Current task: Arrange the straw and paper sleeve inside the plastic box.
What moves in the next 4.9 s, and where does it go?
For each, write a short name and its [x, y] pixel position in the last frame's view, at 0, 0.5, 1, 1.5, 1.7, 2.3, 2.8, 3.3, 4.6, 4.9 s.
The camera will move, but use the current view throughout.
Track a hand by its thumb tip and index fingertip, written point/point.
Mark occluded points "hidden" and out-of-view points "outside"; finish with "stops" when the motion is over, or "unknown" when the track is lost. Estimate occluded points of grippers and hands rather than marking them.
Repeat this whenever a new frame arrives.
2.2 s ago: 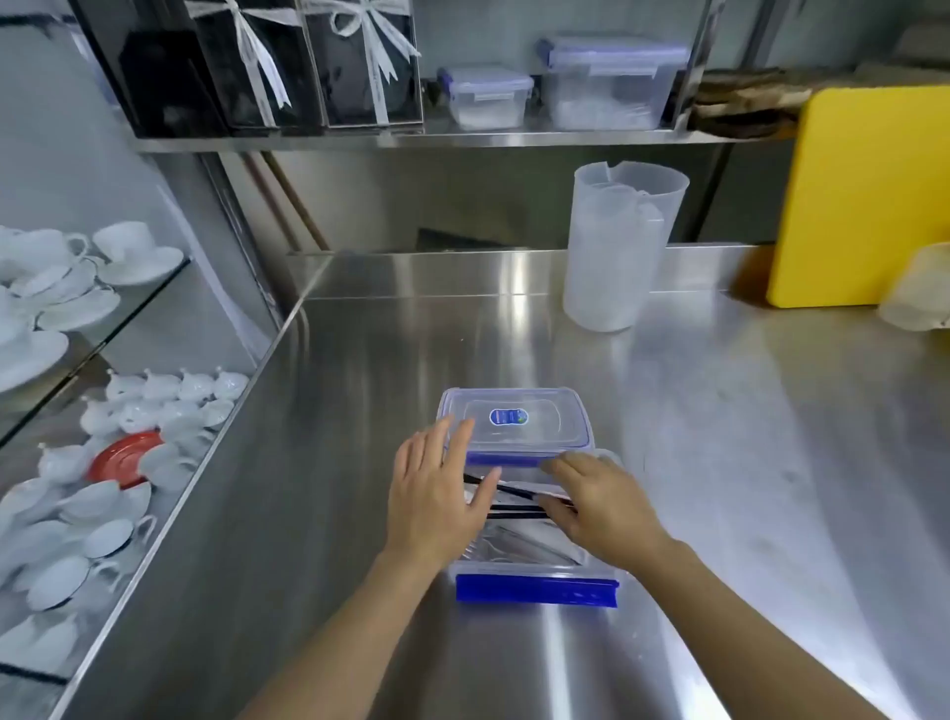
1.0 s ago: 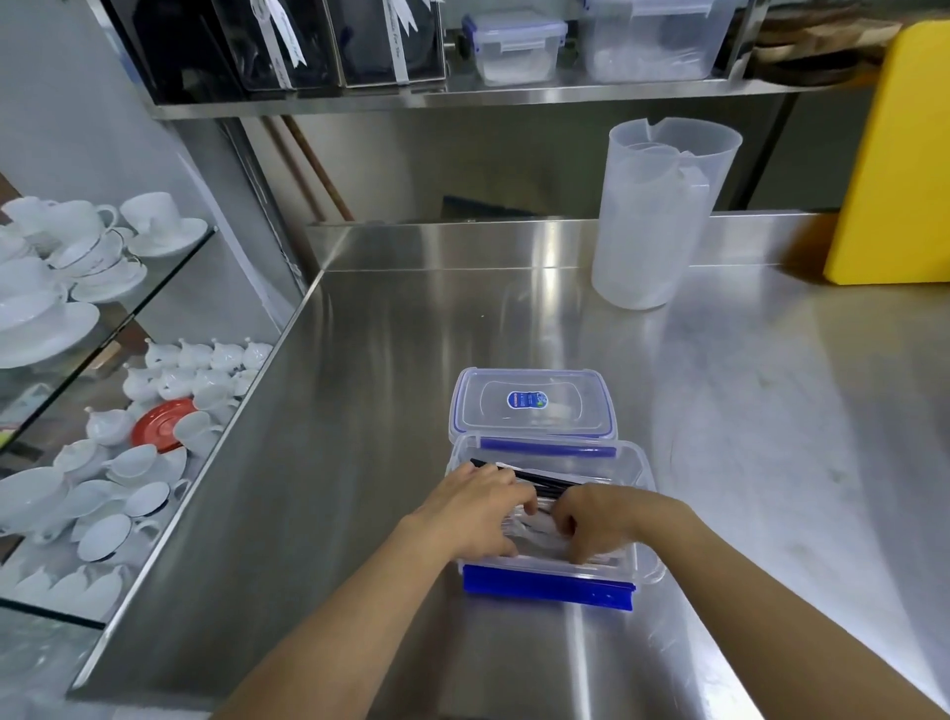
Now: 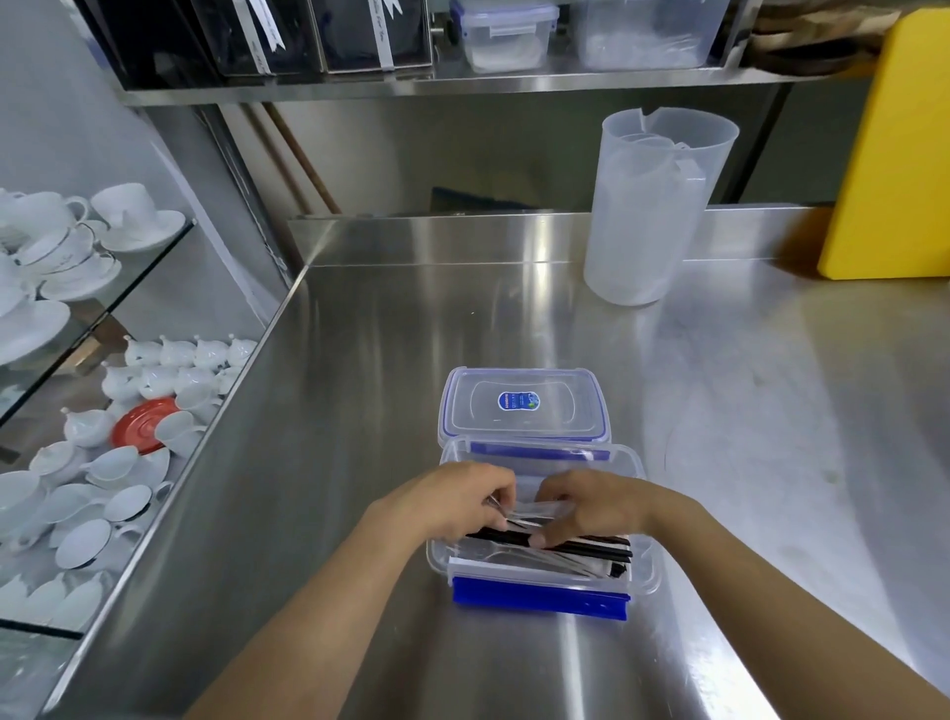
bunch of black straws: [546, 542] [542, 538] [542, 538] [542, 538] [542, 538] [542, 538] [542, 538] [542, 538] [527, 523] [526, 519]
bunch of white paper sleeves: [542, 555] [542, 555] [542, 555] [542, 555] [542, 555] [542, 555] [542, 555] [542, 555] [533, 534] [540, 548]
bunch of clear plastic forks: [522, 517] [537, 482] [535, 485] [535, 494] [536, 493] [534, 487] [531, 489] hidden hidden hidden
left hand: [506, 517]/[509, 508] [528, 476]/[526, 474] [497, 487]/[513, 473] [502, 496]/[509, 474] [493, 482]/[507, 464] [496, 470]/[506, 457] [508, 485]/[508, 486] [482, 507]/[489, 496] [515, 524]/[503, 493] [515, 518]/[495, 505]
right hand: [526, 535]/[530, 513] [553, 485]/[533, 462] [567, 496]/[554, 480] [556, 496]/[540, 472] [567, 494]/[548, 471] [577, 495]/[564, 475] [550, 495]/[550, 485] [567, 467]/[564, 456] [535, 535]/[532, 499] [533, 521]/[530, 502]

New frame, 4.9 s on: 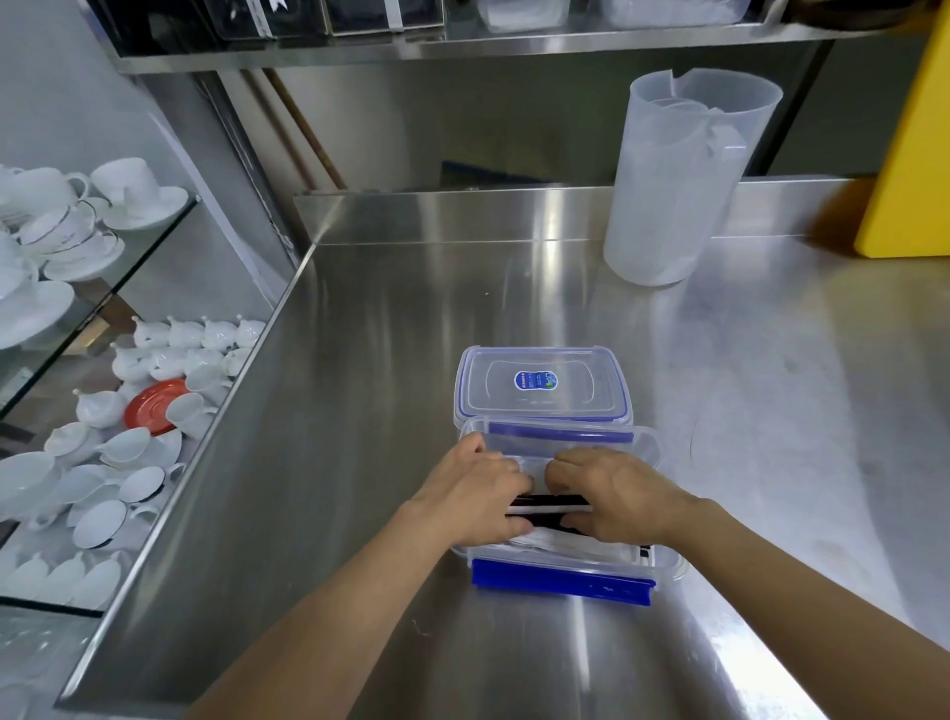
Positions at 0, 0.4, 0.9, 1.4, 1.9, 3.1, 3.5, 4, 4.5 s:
bunch of black straws: [546, 509] [540, 508] [548, 499] [555, 511] [555, 511] [547, 512] [542, 509] [553, 518] [553, 530]
left hand: [535, 509]/[514, 495] [535, 506]/[509, 501] [545, 473]/[542, 466] [531, 461]/[531, 447] [509, 459]/[521, 443] [521, 499]/[519, 488] [512, 510]/[509, 503] [509, 498]/[519, 491] [497, 470]/[511, 466]
right hand: [554, 513]/[551, 493] [564, 543]/[559, 541] [576, 516]/[581, 513] [578, 474]/[558, 453] [573, 472]/[552, 452] [551, 494]/[543, 481] [553, 511]/[549, 500] [549, 499]/[544, 504] [577, 482]/[571, 476]

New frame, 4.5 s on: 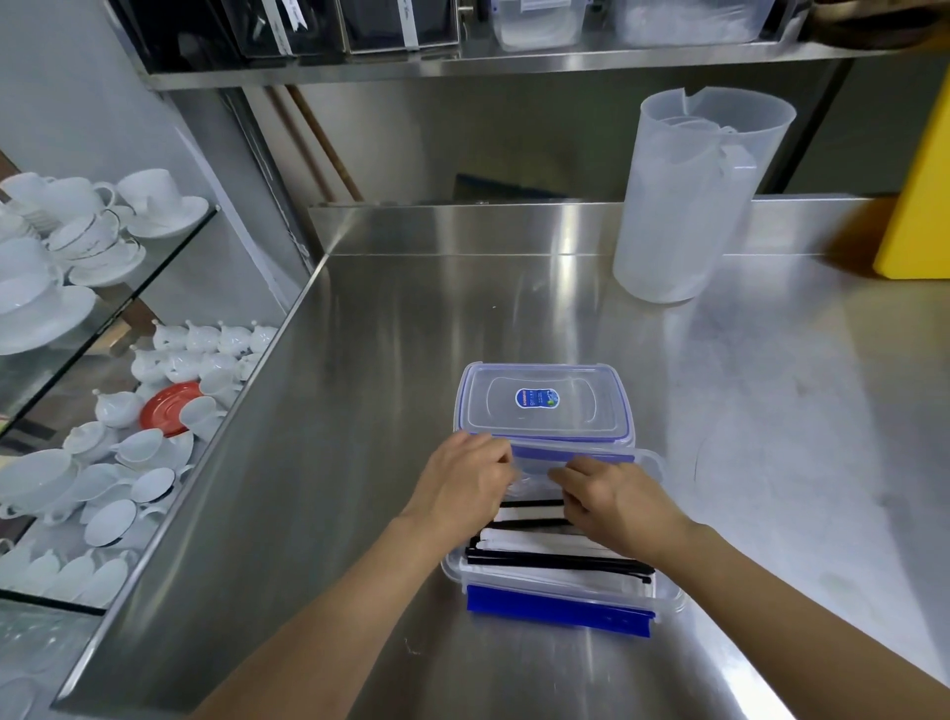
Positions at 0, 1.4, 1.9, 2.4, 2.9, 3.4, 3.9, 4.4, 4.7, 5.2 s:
bunch of black straws: [555, 555] [555, 555] [555, 555] [548, 549] [550, 547] [551, 524] [545, 521] [551, 510] [549, 509] [539, 510]
bunch of white paper sleeves: [555, 545] [555, 545] [551, 538] [542, 549] [548, 564] stops
left hand: [495, 487]/[509, 484] [525, 499]/[517, 495] [531, 513]/[525, 509] [530, 563]/[508, 562] [528, 539]/[519, 527] [530, 511]/[527, 506] [528, 507]/[525, 501] [534, 502]/[526, 506] [539, 515]/[529, 513] [508, 501]/[522, 492]
right hand: [575, 503]/[569, 497] [561, 496]/[563, 494] [565, 538]/[562, 532] [568, 557]/[562, 537] [572, 553]/[540, 515] [563, 520]/[552, 518] [558, 550]/[557, 540] [559, 558]/[566, 556] [557, 538]/[563, 531] [551, 528]/[547, 522]

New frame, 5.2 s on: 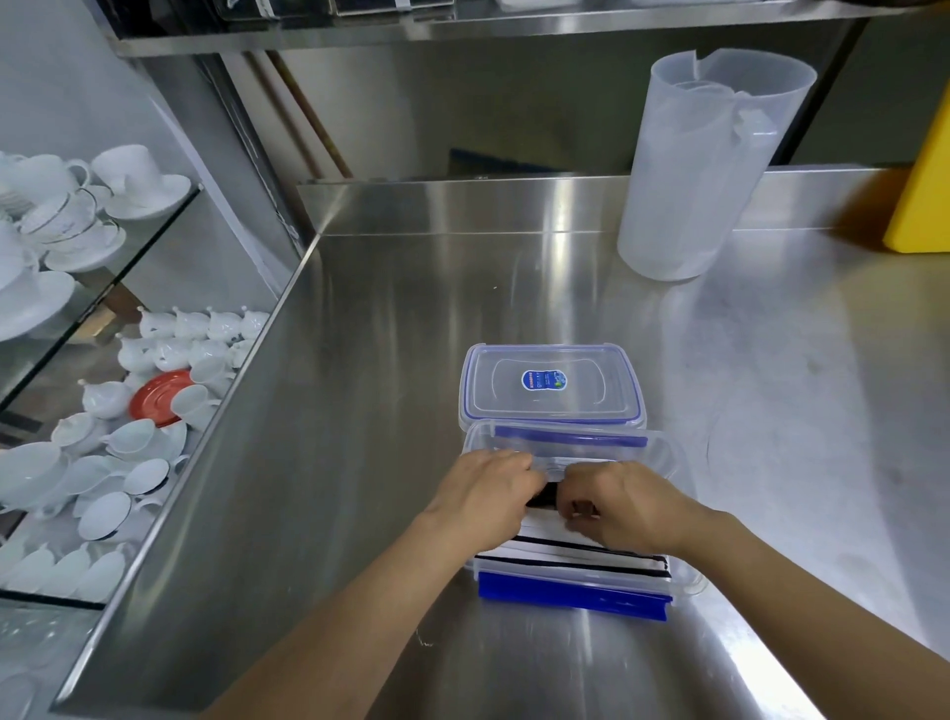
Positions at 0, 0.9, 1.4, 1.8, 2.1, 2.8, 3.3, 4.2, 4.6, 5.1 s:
left hand: [518, 488]/[532, 478] [533, 511]/[525, 514] [540, 525]/[528, 514] [526, 517]/[524, 516] [529, 508]/[527, 509] [536, 518]/[523, 514] [534, 513]/[521, 515] [539, 497]/[556, 489] [541, 516]/[531, 514] [538, 506]/[549, 504]
right hand: [563, 514]/[559, 508] [580, 520]/[580, 515] [579, 533]/[575, 523] [578, 536]/[574, 525] [577, 509]/[567, 505] [581, 524]/[578, 530] [565, 530]/[571, 515] [581, 510]/[570, 498] [581, 517]/[574, 525] [576, 486]/[570, 459]

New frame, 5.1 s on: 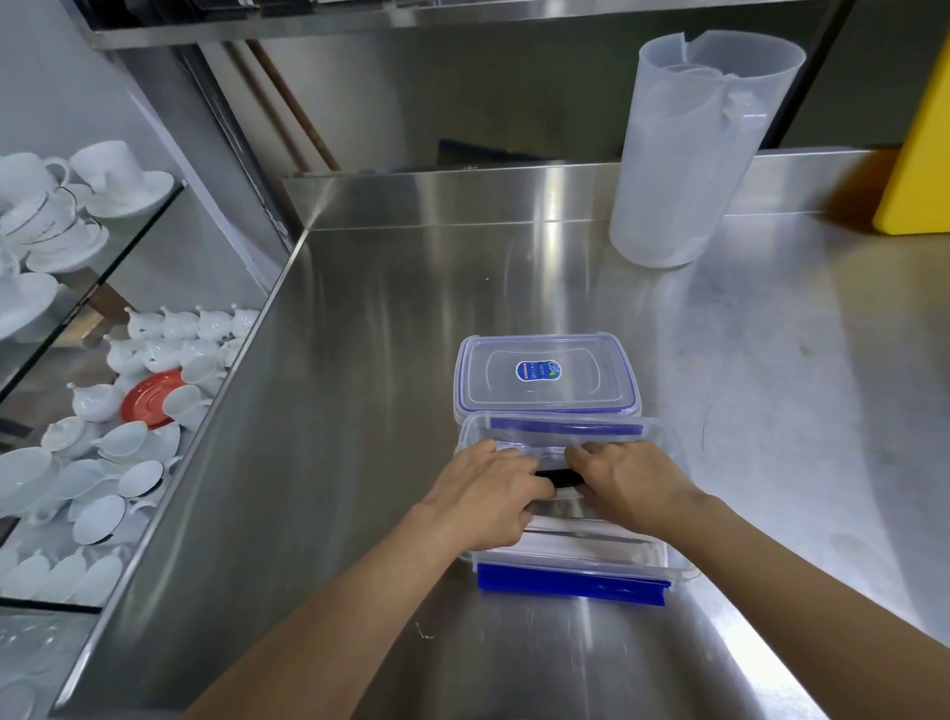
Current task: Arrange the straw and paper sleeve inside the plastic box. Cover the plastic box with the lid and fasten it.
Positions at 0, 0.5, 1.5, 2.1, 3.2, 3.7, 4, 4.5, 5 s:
clear lid with blue label: [545, 373] [545, 373] [545, 373] [545, 373] [545, 373] [545, 373] [545, 373] [548, 334] [571, 445]
bunch of black straws: [560, 478] [558, 475] [564, 480] [560, 488] [560, 502] stops
left hand: [535, 496]/[546, 494] [522, 506]/[540, 504] [527, 525]/[527, 511] [528, 524]/[527, 525] [507, 484]/[516, 473] [530, 395]/[524, 395] [464, 354]/[404, 352] [477, 349]/[446, 325] [474, 435]/[475, 438]
right hand: [572, 475]/[565, 449] [573, 467]/[568, 446] [585, 539]/[563, 533] [570, 494]/[557, 463] [582, 496]/[577, 472] [578, 423]/[593, 426] [618, 351]/[658, 344] [622, 344]/[638, 328] [661, 429]/[678, 412]

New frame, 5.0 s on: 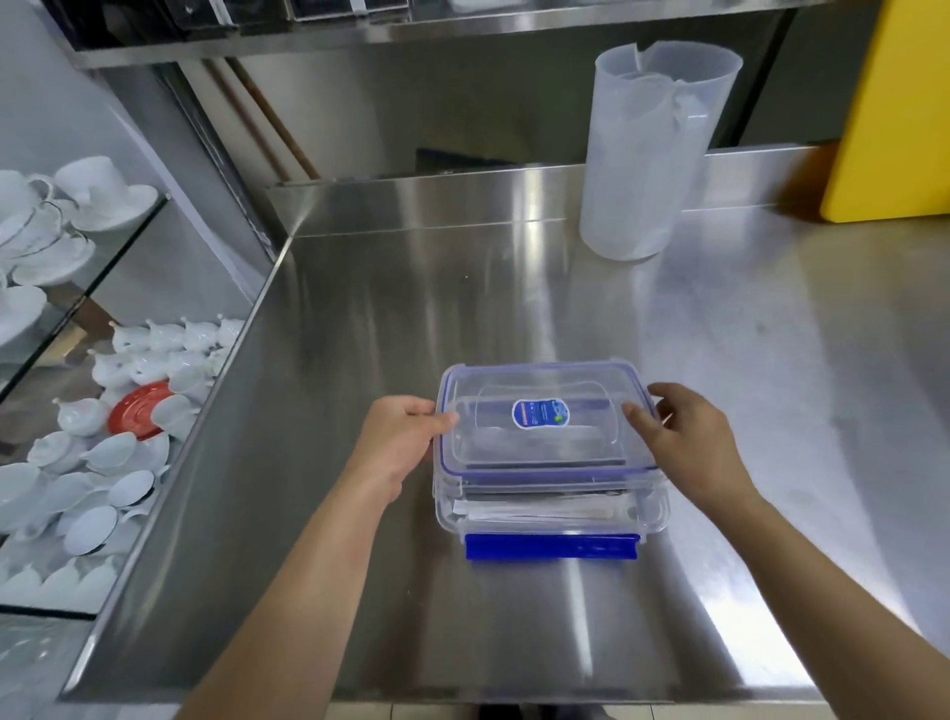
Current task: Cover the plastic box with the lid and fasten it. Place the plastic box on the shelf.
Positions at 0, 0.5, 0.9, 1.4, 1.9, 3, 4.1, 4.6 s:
clear plastic box with blue clips: [551, 475] [551, 475] [551, 475] [551, 475] [544, 471] [542, 468] [524, 428] [520, 425]
clear lid with blue label: [545, 417] [546, 442] [544, 445] [547, 453] [543, 450] [542, 450] [526, 410] [523, 405]
bunch of black straws: [545, 475] [545, 475] [545, 475] [545, 475] [545, 475] [542, 471] [534, 434] [535, 425]
bunch of white paper sleeves: [545, 509] [545, 509] [545, 509] [545, 509] [545, 509] [548, 503] [494, 432] [492, 426]
left hand: [456, 414]/[457, 417] [459, 441]/[444, 429] [455, 446]/[449, 466] [461, 456]/[451, 464] [463, 424]/[434, 384] [535, 533]/[556, 496] [481, 402]/[455, 375] [510, 517]/[479, 453]
right hand: [627, 400]/[644, 386] [633, 432]/[647, 411] [632, 436]/[644, 420] [632, 438]/[660, 422] [635, 396]/[623, 415] [571, 390]/[570, 387] [609, 435]/[606, 460] [539, 510]/[557, 432]

